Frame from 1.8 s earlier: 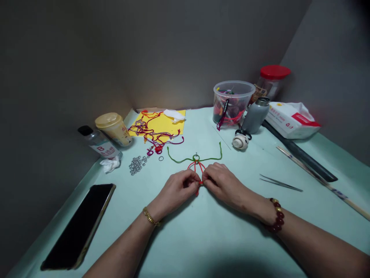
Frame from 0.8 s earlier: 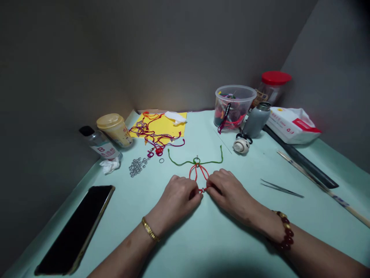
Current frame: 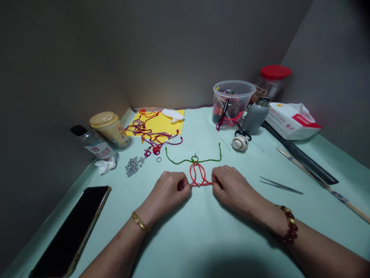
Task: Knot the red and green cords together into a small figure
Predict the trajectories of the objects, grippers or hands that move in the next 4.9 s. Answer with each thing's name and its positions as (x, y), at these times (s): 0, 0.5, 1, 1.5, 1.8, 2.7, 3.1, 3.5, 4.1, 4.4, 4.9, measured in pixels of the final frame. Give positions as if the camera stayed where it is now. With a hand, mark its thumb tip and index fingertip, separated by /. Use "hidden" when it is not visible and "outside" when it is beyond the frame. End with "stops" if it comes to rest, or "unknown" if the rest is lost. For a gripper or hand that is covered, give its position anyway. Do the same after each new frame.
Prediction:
red and green knotted cords: (197, 171) (197, 170) (196, 170) (196, 170) (197, 169) (196, 168) (197, 169) (196, 168) (196, 168) (207, 163) (204, 163)
left hand: (186, 185)/(185, 193) (200, 191)/(195, 187) (196, 185)/(194, 189) (194, 182)/(190, 189) (192, 181)/(188, 187) (189, 179)/(187, 185) (189, 179)/(187, 184) (189, 178)/(190, 181) (191, 174)/(191, 176) (211, 179)/(213, 178) (209, 174)/(207, 177)
right hand: (219, 183)/(218, 186) (216, 184)/(213, 183) (203, 184)/(205, 187) (205, 182)/(205, 187) (207, 181)/(205, 185) (209, 176)/(208, 181) (210, 176)/(208, 180) (209, 176)/(208, 180) (220, 161)/(217, 163) (223, 160)/(218, 161) (222, 163)/(221, 167)

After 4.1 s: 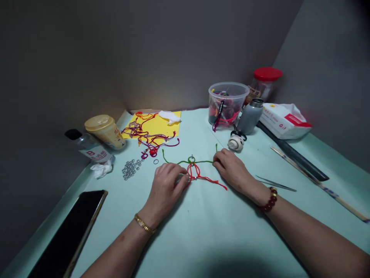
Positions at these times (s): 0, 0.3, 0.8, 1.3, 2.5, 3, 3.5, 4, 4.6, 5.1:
red and green knotted cords: (193, 169) (203, 164) (200, 164) (198, 166) (198, 165) (198, 166) (196, 169) stops
left hand: (188, 176)/(188, 177) (208, 180)/(210, 178) (206, 175)/(204, 178) (201, 177)/(195, 176) (194, 168)/(193, 173) (197, 171)/(197, 176) (200, 184)/(196, 192) (198, 196)/(196, 200) (192, 188)/(194, 188) (193, 189)/(196, 192)
right hand: (216, 162)/(214, 164) (220, 161)/(215, 161) (219, 164)/(217, 168) (219, 166)/(218, 170) (211, 185)/(211, 184) (201, 191)/(208, 184) (200, 189)/(206, 182) (213, 180)/(225, 184) (206, 172)/(207, 176) (198, 190)/(196, 191)

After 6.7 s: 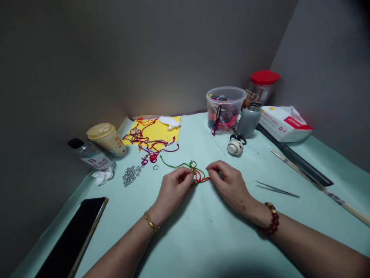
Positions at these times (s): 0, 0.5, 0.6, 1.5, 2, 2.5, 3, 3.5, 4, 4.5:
left hand: (193, 175)/(196, 178) (197, 173)/(196, 177) (197, 172)/(196, 176) (194, 172)/(194, 176) (194, 174)/(194, 179) (195, 173)/(196, 178) (194, 172)/(196, 178) (194, 171)/(199, 174) (199, 177)/(201, 176) (202, 182)/(204, 183)
right hand: (212, 170)/(208, 172) (205, 170)/(205, 176) (203, 169)/(204, 176) (201, 172)/(203, 177) (203, 171)/(204, 177) (203, 171)/(202, 177) (203, 173)/(200, 176) (203, 172)/(203, 175) (208, 166)/(206, 169) (209, 162)/(207, 164)

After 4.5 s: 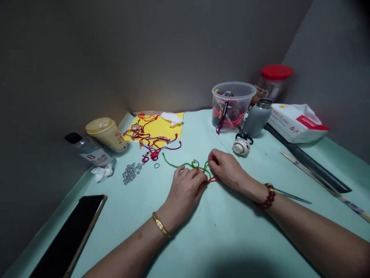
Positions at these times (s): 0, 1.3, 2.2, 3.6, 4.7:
left hand: (205, 183)/(208, 184) (209, 186)/(216, 184) (177, 168)/(179, 167) (162, 177)/(163, 184) (121, 256)/(135, 259)
right hand: (213, 162)/(211, 164) (207, 157)/(204, 159) (216, 160)/(211, 158) (172, 229)/(175, 239) (169, 216)/(168, 221)

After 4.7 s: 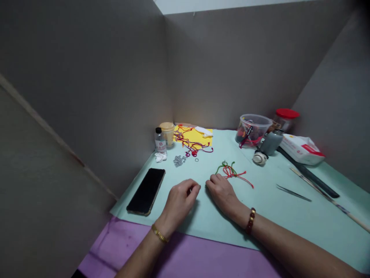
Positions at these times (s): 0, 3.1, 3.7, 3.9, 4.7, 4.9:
left hand: (198, 186)/(200, 193) (174, 198)/(179, 199) (175, 202)/(180, 199) (175, 201)/(180, 198) (173, 198)/(177, 201) (179, 193)/(180, 198)
right hand: (210, 186)/(209, 189) (209, 191)/(210, 192) (210, 191)/(203, 188) (208, 193)/(202, 190) (210, 193)/(208, 196) (215, 191)/(212, 192)

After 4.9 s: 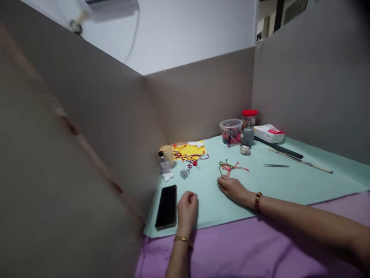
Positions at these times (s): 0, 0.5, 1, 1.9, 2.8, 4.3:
left hand: (196, 196)/(198, 200) (221, 169)/(223, 173) (229, 171)/(228, 174) (221, 168)/(221, 169) (222, 165)/(223, 168) (221, 165)/(222, 167)
right hand: (223, 185)/(222, 188) (226, 185)/(227, 188) (231, 180)/(230, 185) (234, 166)/(234, 167) (225, 161)/(225, 163) (229, 168)/(227, 170)

